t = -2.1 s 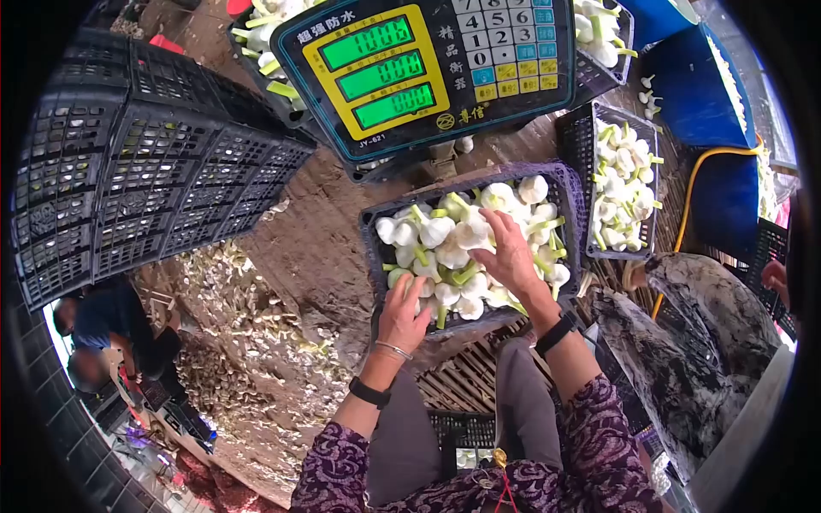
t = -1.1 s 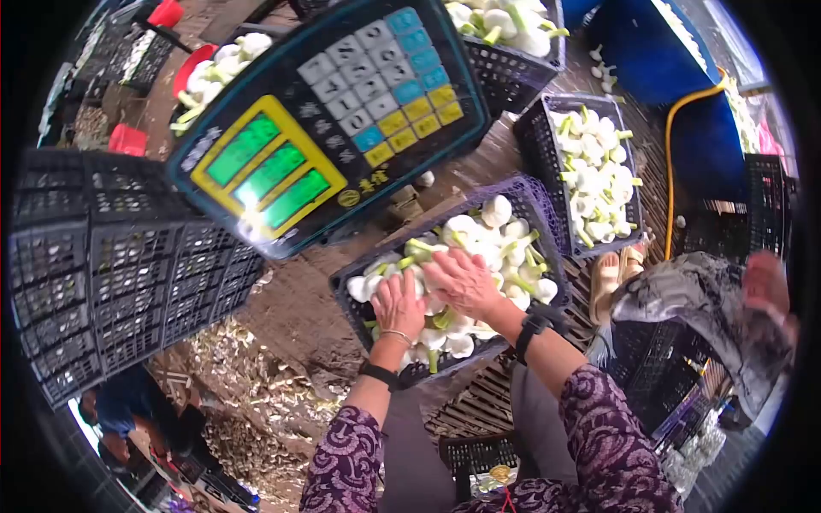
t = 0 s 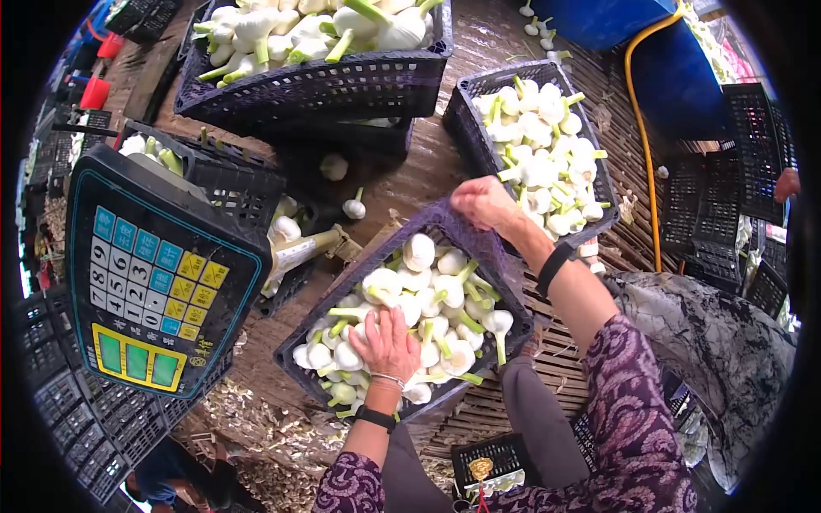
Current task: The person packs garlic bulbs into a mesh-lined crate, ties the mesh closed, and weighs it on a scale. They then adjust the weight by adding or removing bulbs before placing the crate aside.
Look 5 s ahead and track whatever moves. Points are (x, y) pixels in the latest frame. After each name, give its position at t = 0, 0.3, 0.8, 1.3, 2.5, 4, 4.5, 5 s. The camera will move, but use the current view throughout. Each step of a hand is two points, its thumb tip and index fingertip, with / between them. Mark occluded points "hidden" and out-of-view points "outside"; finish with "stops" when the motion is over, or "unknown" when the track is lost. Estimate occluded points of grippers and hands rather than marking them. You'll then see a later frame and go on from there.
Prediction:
purple mesh net bag: (455, 224) (453, 243) (495, 281) (494, 392) (378, 259) (367, 359) (386, 377) (359, 402)
left hand: (408, 337)/(396, 308) (408, 339)/(394, 308) (405, 338)/(395, 308) (406, 336)/(395, 307) (303, 289)/(306, 293) (298, 413)/(290, 389) (337, 435)/(334, 433) (305, 459)/(309, 461)
right hand: (452, 203)/(453, 206) (471, 298)/(459, 294) (532, 303)/(531, 301) (527, 437)/(523, 436) (444, 237)/(435, 235) (552, 301)/(550, 285) (384, 432)/(384, 428) (394, 470)/(388, 461)

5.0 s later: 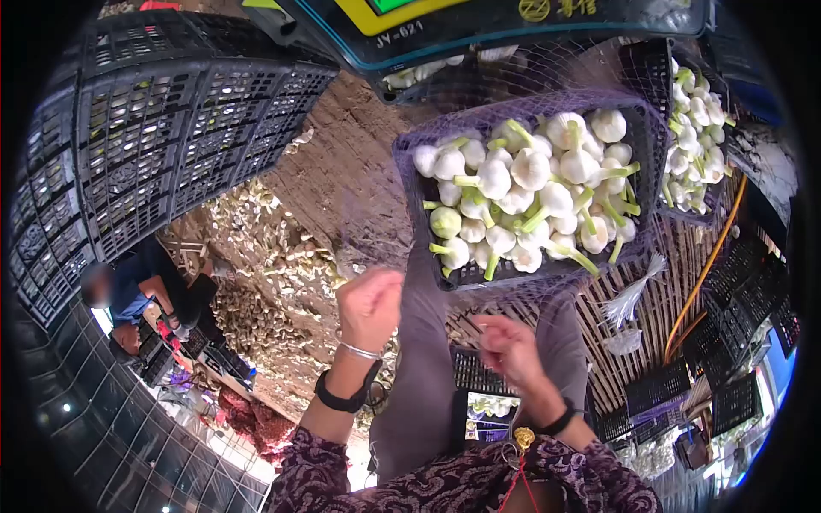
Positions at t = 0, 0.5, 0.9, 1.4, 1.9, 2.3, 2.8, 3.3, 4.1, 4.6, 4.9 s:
purple mesh net bag: (513, 231) (514, 213) (495, 235) (502, 242) (501, 245) (502, 238) (501, 249) (504, 229) (527, 215) (578, 255) (588, 206)
left hand: (398, 286)/(405, 290) (468, 340)/(491, 337) (412, 270)/(412, 248) (423, 273)/(425, 266) (440, 283)/(437, 273) (432, 289)/(437, 295) (439, 294)/(442, 305) (421, 246)/(411, 227) (434, 241)/(433, 201) (504, 282)/(514, 292) (539, 287)/(543, 287)
right hand: (486, 337)/(483, 322) (465, 310)/(460, 265) (476, 292)/(471, 279) (416, 330)/(404, 304) (477, 317)/(485, 287) (454, 314)/(463, 297) (470, 323)/(462, 326) (484, 296)/(477, 294) (485, 313)/(477, 305) (654, 350)/(681, 318) (675, 230)/(700, 204)

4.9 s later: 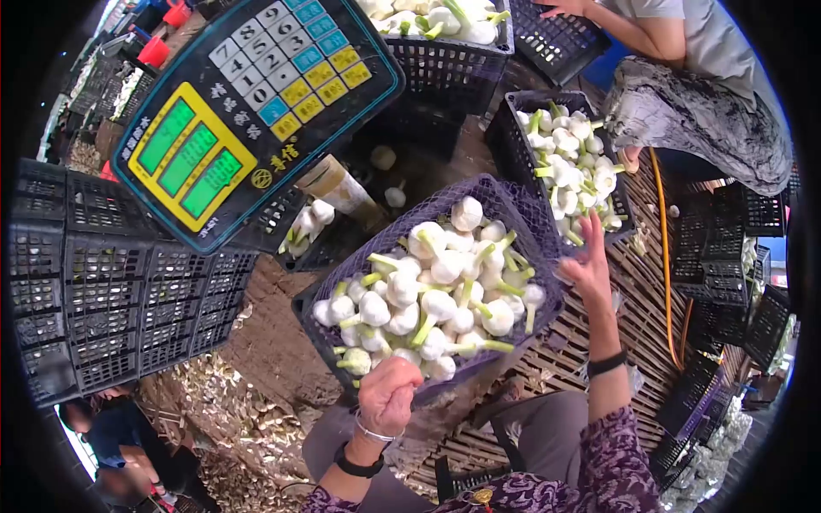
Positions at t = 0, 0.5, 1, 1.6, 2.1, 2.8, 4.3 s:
purple mesh net bag: (443, 295) (459, 316) (457, 295) (464, 326) (436, 331) (446, 327) (456, 318)
left hand: (412, 382)/(417, 381) (464, 352)/(471, 335) (464, 340)/(473, 342) (436, 354)/(446, 358) (428, 365)/(439, 366) (421, 312)/(429, 316) (444, 334)/(424, 307)
right hand: (561, 262)/(582, 219) (461, 368)/(465, 360) (499, 194)/(479, 177) (522, 286)/(511, 260) (453, 287)/(441, 282) (559, 352)/(565, 244) (408, 348)/(408, 327)

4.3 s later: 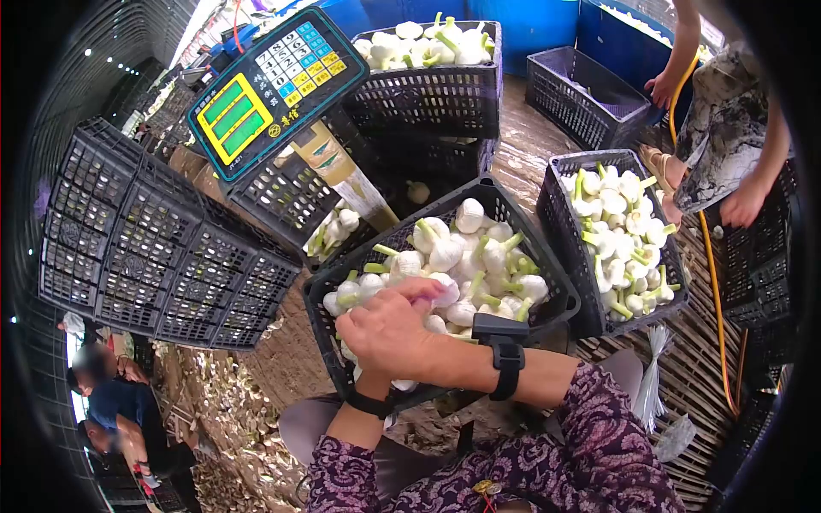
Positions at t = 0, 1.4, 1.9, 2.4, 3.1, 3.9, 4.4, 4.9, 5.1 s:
purple mesh net bag: (439, 292) (390, 289) (412, 296) (416, 299) (414, 302) (436, 273) (433, 306) (456, 325) (410, 294)
white plastic tie strip: hidden (664, 408) (588, 198) (628, 243) (573, 204) hidden hidden (392, 225) (430, 217)
left hand: (424, 307)/(403, 272) (417, 296)/(416, 299) (425, 296)/(425, 305) (430, 295)/(429, 303) (430, 298)/(431, 304) (444, 283)/(451, 279) (458, 293)/(459, 286) (455, 310)/(450, 309) (410, 286)/(417, 286)
right hand: (386, 320)/(390, 299) (670, 401)/(668, 403) (610, 216)/(599, 216) (636, 225)/(629, 228) (599, 247)/(591, 243) (340, 311)/(330, 310) (407, 293)/(421, 279) (400, 231)/(400, 236) (440, 226)/(445, 231)

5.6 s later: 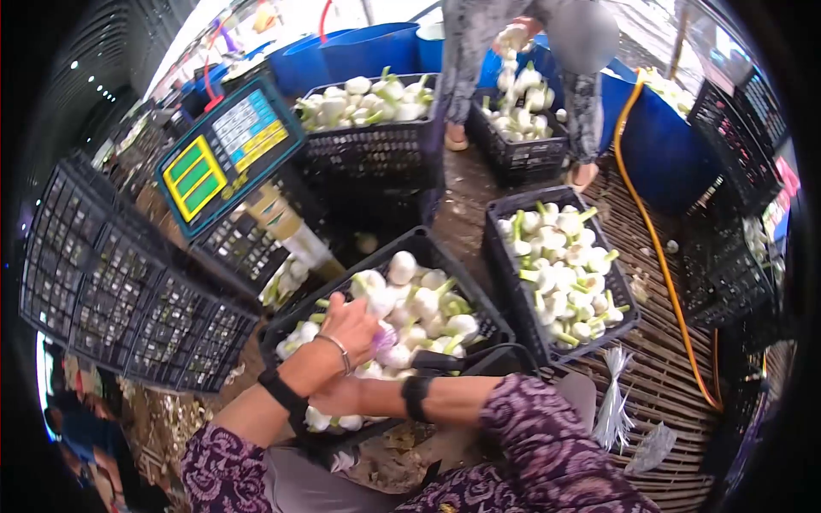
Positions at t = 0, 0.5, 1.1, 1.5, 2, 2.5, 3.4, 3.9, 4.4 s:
purple mesh net bag: (378, 336) (363, 345) (378, 338) (346, 337) (383, 354) (389, 366) (376, 370) (390, 348) (398, 349)
left hand: (373, 335)/(372, 332) (390, 365)/(388, 365) (399, 368)/(390, 364) (346, 343)/(348, 346) (377, 362)/(381, 363) (393, 372)/(389, 373) (413, 376)/(409, 373) (427, 365)/(420, 361) (409, 371)/(414, 357)
right hand: (312, 404)/(309, 398) (384, 375)/(374, 366) (324, 295)/(328, 304) (393, 380)/(388, 380) (396, 360)/(381, 354) (352, 314)/(349, 311) (353, 368)/(353, 361) (347, 362)/(351, 357) (399, 293)/(400, 293)

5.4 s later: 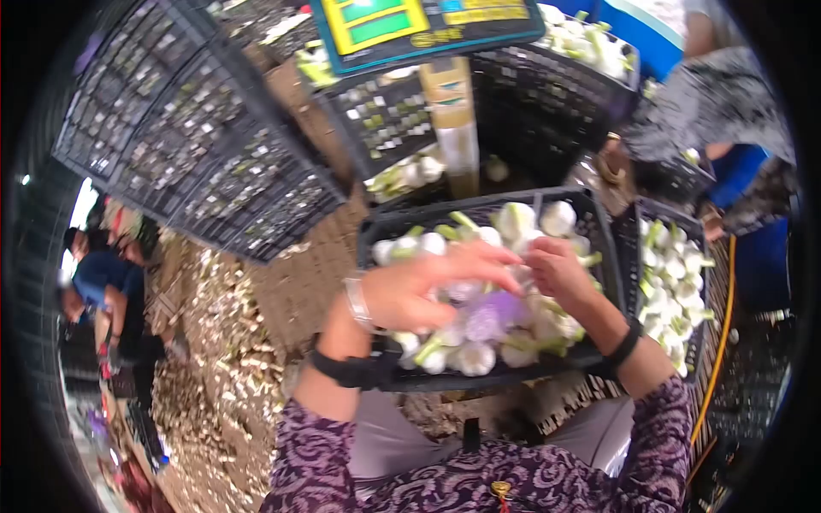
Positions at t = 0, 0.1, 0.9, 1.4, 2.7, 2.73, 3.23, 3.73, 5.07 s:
black crate of garlic bulbs: (488, 292) (488, 292) (488, 292) (488, 292) (490, 296) (490, 296) (527, 384) hidden hidden
purple mesh net bag: (494, 314) (494, 314) (495, 317) (489, 317) (503, 338) (502, 339) (576, 471) hidden hidden
white plastic tie strip: (523, 256) (532, 227) (514, 271) (502, 273) (486, 331) (484, 333) (542, 475) hidden hidden
left hand: (462, 314)/(510, 284) (468, 259)/(489, 234) (515, 270)/(516, 275) (505, 259)/(502, 253) (384, 290)/(377, 298) (386, 293)/(379, 303) (313, 341)/(308, 348) unknown
right hand: (524, 256)/(533, 260) (520, 256)/(528, 261) (522, 282)/(517, 229) (517, 285)/(513, 277) (609, 281)/(611, 268) (608, 279)/(611, 267) (726, 394)/(719, 382) unknown

